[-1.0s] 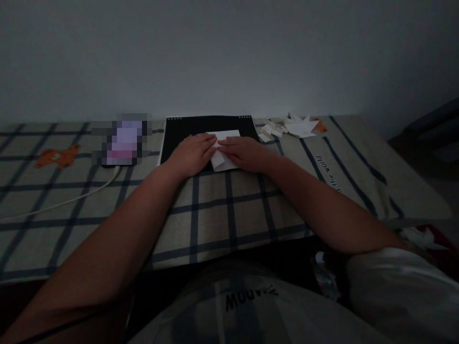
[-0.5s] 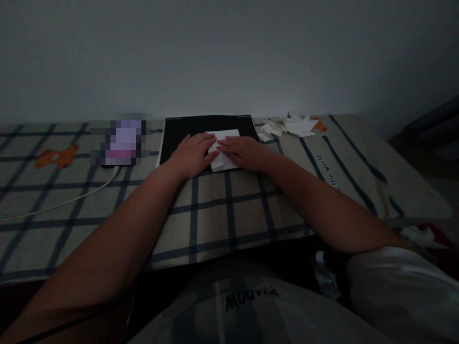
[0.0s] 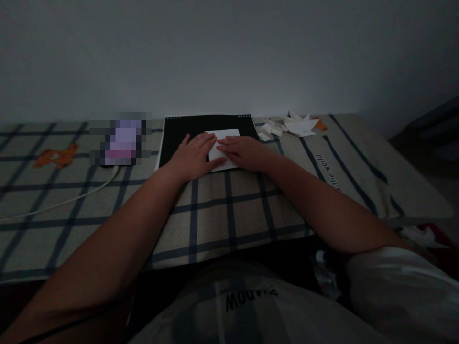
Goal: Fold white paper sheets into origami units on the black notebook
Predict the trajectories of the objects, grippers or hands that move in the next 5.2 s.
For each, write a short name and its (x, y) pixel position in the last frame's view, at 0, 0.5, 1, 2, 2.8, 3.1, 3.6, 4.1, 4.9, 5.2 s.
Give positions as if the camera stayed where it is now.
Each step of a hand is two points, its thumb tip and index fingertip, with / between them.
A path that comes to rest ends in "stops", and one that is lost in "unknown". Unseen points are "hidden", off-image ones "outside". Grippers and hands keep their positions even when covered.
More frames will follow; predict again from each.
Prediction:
left hand: (222, 156)/(217, 138) (215, 151)/(219, 138) (218, 154)/(219, 139) (217, 156)/(217, 138) (213, 146)/(212, 132) (211, 143)/(211, 129) (210, 157)/(211, 141) (210, 141)/(209, 129) (211, 174)/(213, 160) (212, 180)/(215, 169)
right hand: (224, 154)/(214, 149) (227, 151)/(216, 144) (225, 153)/(215, 144) (217, 160)/(214, 145) stops

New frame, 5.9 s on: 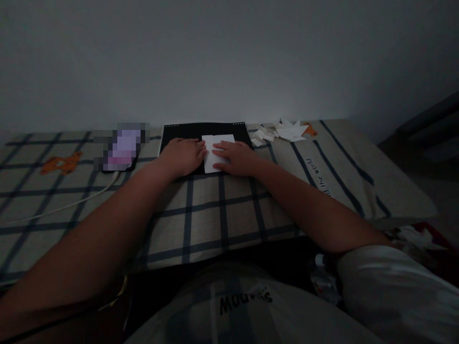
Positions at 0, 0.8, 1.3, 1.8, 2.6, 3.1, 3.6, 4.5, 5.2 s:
white paper sheet: (219, 153) (219, 153) (219, 153) (220, 153) (223, 156) (221, 156) (226, 158) stops
left hand: (205, 149)/(203, 143) (206, 155)/(203, 146) (209, 177)/(207, 169) (210, 151)/(209, 150) (213, 159)/(213, 148) (213, 158)/(215, 151) (214, 161)/(217, 152) (217, 169)/(220, 151) (218, 173)/(221, 154)
right hand: (214, 166)/(211, 153) (214, 167)/(209, 153) (215, 166)/(211, 152) (214, 166)/(209, 152) (231, 148)/(229, 135) (232, 152)/(226, 136) (236, 151)/(227, 136) (236, 150)/(231, 134) (235, 149)/(220, 127)

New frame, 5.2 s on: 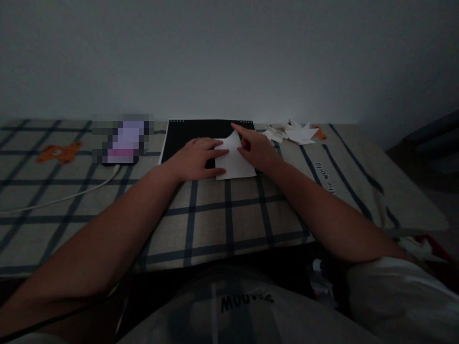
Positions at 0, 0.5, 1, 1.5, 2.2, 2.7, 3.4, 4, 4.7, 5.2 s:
white paper sheet: (233, 158) (228, 158) stops
left hand: (224, 172)/(227, 152) (224, 172)/(226, 157) (223, 172)/(224, 155) (222, 163)/(224, 149) (220, 158)/(223, 149) (220, 157)/(224, 150) (221, 160)/(225, 151) stops
right hand: (242, 148)/(228, 125) (232, 148)/(218, 133) (229, 148)/(226, 142) (231, 154)/(227, 150) (229, 156)/(222, 145) (229, 161)/(220, 147) (229, 163)/(225, 142) (228, 161)/(222, 143) (231, 155)/(224, 145) (231, 157)/(224, 146)

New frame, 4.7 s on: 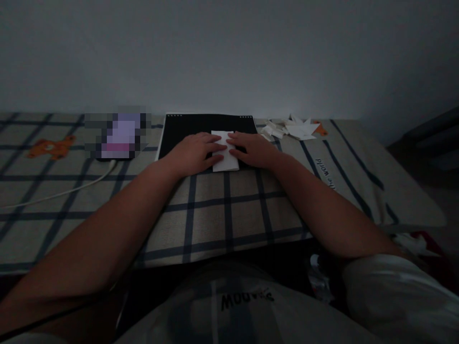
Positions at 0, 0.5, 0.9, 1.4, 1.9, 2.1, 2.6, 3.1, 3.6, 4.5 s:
right hand: (230, 151)/(224, 141) (230, 153)/(224, 141) (226, 159)/(222, 141) (225, 158)/(222, 141) (227, 152)/(221, 138) (228, 149)/(222, 138) (227, 150)/(222, 140) (232, 145)/(226, 141) (231, 150)/(228, 150) (236, 140)/(233, 139)

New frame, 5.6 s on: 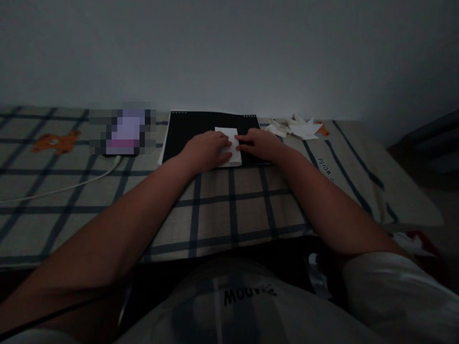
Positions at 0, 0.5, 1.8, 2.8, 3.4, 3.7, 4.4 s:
right hand: (238, 147)/(233, 138) (233, 148)/(231, 137) (233, 148)/(230, 146) (238, 156)/(241, 161) (234, 154)/(230, 150) (234, 151)/(233, 154) (227, 158)/(230, 140)

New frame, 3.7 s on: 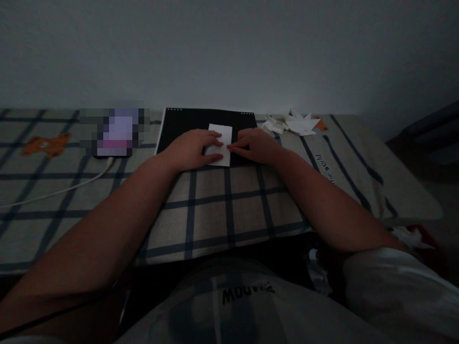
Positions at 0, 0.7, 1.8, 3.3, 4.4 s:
white paper sheet: (219, 145) (219, 145) (205, 152) (221, 131) (212, 126)
left hand: (221, 157)/(222, 147) (222, 157)/(223, 146) (217, 148)/(221, 149) (206, 129)/(203, 131) (209, 116)/(204, 121)
right hand: (230, 150)/(229, 152) (223, 157)/(226, 138) (223, 165)/(216, 158) (237, 129)/(237, 126) (224, 140)/(224, 133)

